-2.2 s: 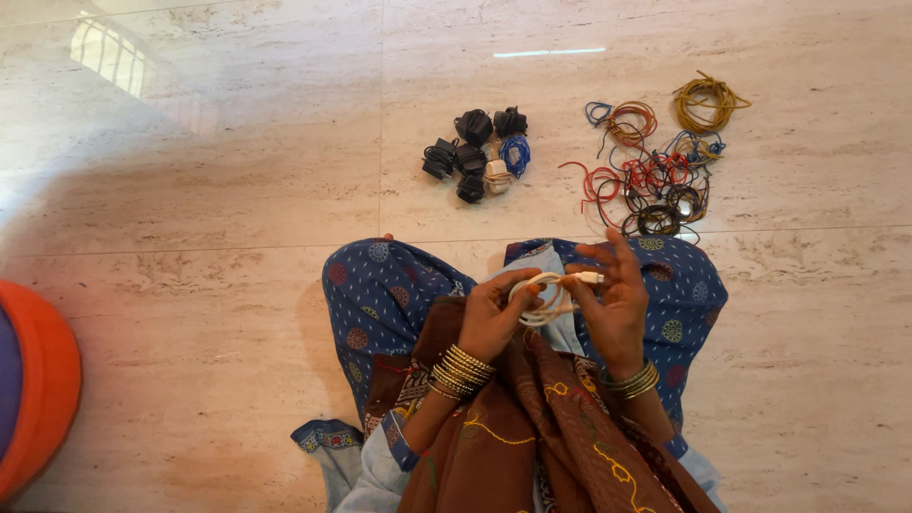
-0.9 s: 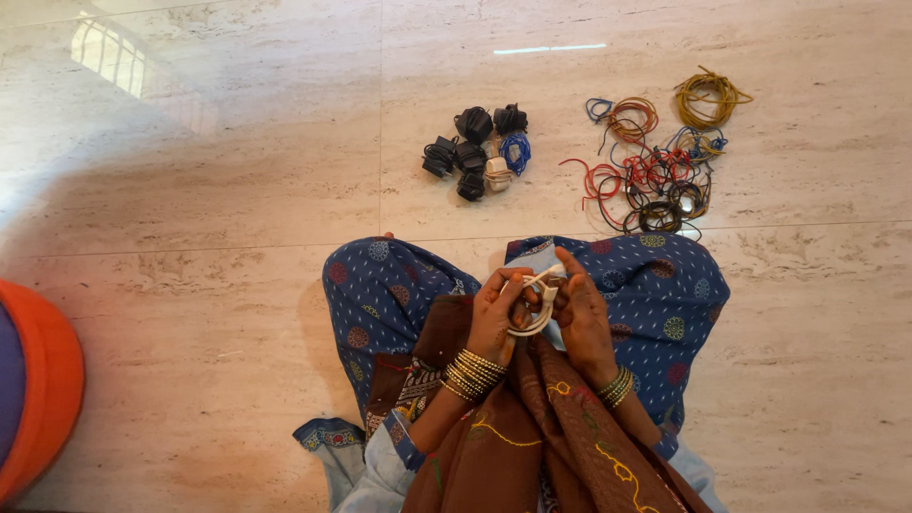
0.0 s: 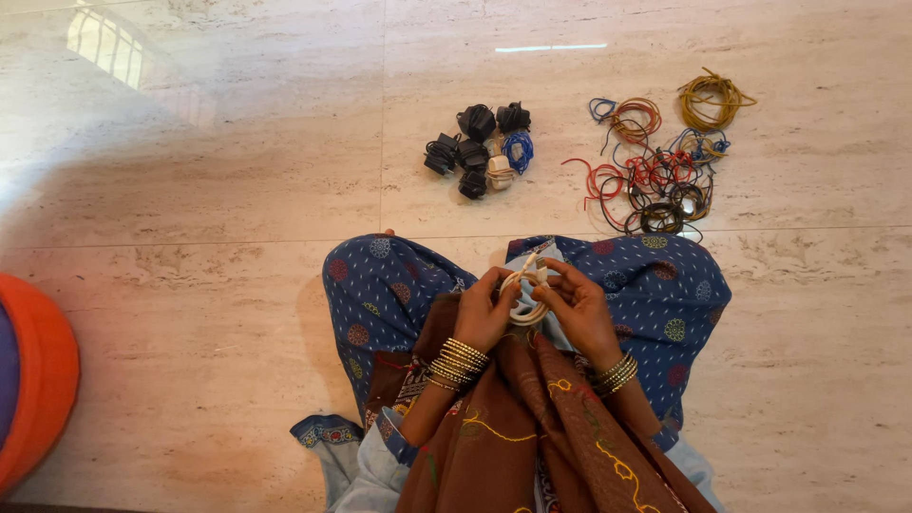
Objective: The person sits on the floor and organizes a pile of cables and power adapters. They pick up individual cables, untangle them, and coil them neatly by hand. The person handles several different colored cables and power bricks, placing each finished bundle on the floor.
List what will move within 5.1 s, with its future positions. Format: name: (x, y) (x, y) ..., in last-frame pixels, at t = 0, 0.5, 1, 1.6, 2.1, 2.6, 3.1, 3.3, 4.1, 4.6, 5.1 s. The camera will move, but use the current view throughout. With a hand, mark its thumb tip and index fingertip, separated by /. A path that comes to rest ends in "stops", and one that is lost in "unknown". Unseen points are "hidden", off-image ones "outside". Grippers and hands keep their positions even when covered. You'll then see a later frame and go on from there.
white coiled USB cable: (526, 298) (500, 263) (468, 177) (450, 168) (454, 157) stops
tangle of red and black wires: (654, 185) (654, 185) (654, 185) (654, 185) (654, 185) (654, 185) (665, 177) (664, 176) (677, 159) (674, 170) (674, 170)
left hand: (516, 284)/(516, 279) (489, 261)/(487, 258) (461, 179)/(449, 164) (449, 184)/(425, 164) (498, 210)/(480, 185) (525, 236)/(517, 220) (524, 240)/(518, 229) (522, 247)/(515, 239) stops
right hand: (539, 291)/(541, 259) (513, 259)/(514, 240) (487, 189)/(486, 163) (510, 224)/(511, 209) (521, 218)/(522, 206) (576, 196)/(614, 179) (651, 173)/(674, 171) (659, 176)/(703, 202) (586, 150)/(614, 118) (590, 136)/(632, 100) (613, 141)/(625, 139)

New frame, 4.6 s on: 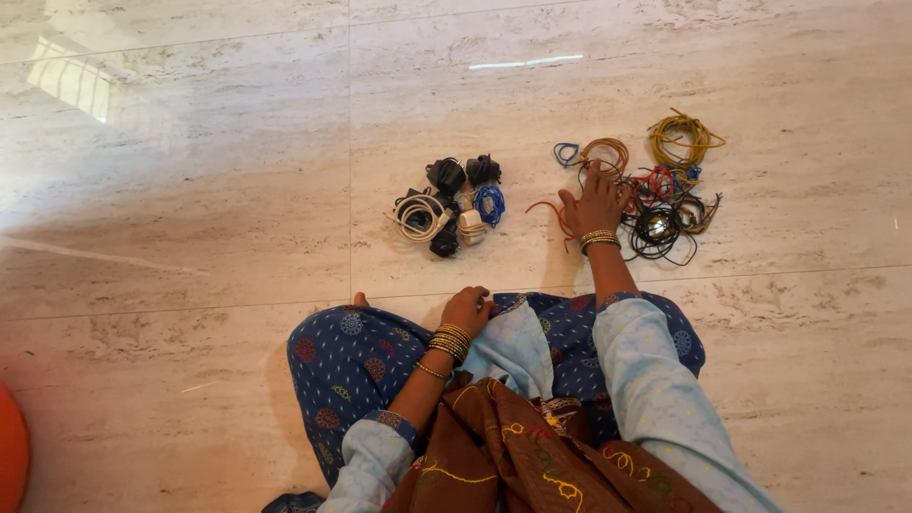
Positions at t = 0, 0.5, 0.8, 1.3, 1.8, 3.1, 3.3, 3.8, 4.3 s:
red and yellow wire coil: (603, 158) (604, 185) (630, 205) (529, 297) (507, 320) (526, 330) (520, 335) (509, 338) (516, 331)
left hand: (492, 303)/(486, 295) (492, 304)/(486, 296) (492, 305)/(485, 297) (520, 304)/(512, 277) (484, 310)/(484, 310) (505, 322)/(514, 319) (505, 321)/(519, 322) (499, 322)/(512, 326) (495, 318)/(505, 325)
right hand: (560, 190)/(600, 154) (583, 196)/(596, 194) (607, 197)/(627, 200) (539, 316)/(537, 299) (534, 337)/(529, 319) (550, 341)/(560, 309) (539, 344)/(552, 316) (536, 342)/(540, 329) (590, 328)/(584, 322)

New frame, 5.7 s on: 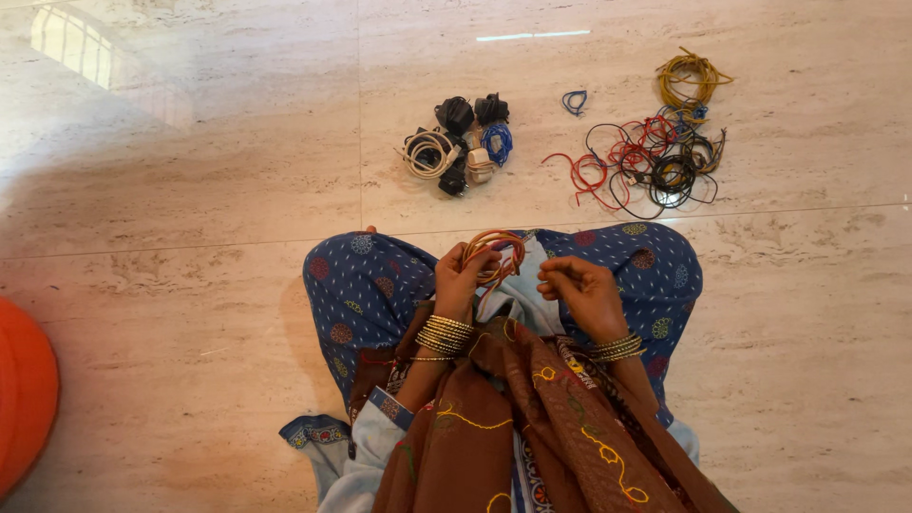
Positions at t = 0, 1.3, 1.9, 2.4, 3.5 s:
red and yellow wire coil: (493, 258) (508, 273) (497, 260) (498, 263) (456, 240)
left hand: (487, 249)/(489, 252) (492, 253)/(513, 264) (451, 230)/(490, 252) (473, 234)/(488, 250) (451, 222)/(448, 226)
right hand: (550, 271)/(545, 259) (552, 268)/(556, 249) (543, 267)/(543, 249) (555, 265)/(552, 257) (569, 250)/(553, 244)

